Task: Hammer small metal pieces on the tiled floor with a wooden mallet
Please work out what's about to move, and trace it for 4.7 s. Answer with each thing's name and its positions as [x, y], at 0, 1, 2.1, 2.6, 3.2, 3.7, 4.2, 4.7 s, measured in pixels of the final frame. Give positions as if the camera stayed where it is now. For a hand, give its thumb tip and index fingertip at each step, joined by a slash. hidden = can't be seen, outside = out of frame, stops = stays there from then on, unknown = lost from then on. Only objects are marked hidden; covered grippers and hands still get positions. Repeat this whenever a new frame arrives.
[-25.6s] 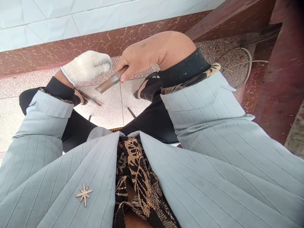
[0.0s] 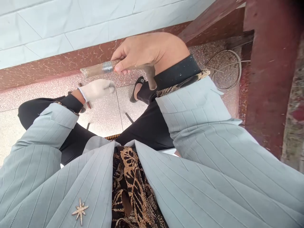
forked wooden stick with wire wrapping: [113, 65] [110, 68] [110, 77] [105, 81] [108, 102] [106, 69] [104, 94] [106, 79]
left hand: [112, 89]/[114, 93] [103, 95]/[104, 97] [98, 93]/[99, 94] unknown
right hand: [114, 70]/[124, 78] [109, 76]/[110, 75] [111, 83]/[111, 82] [104, 90]/[103, 90] [113, 104]/[113, 104] [106, 77]/[107, 77] [107, 102]/[108, 101] [107, 86]/[109, 86]

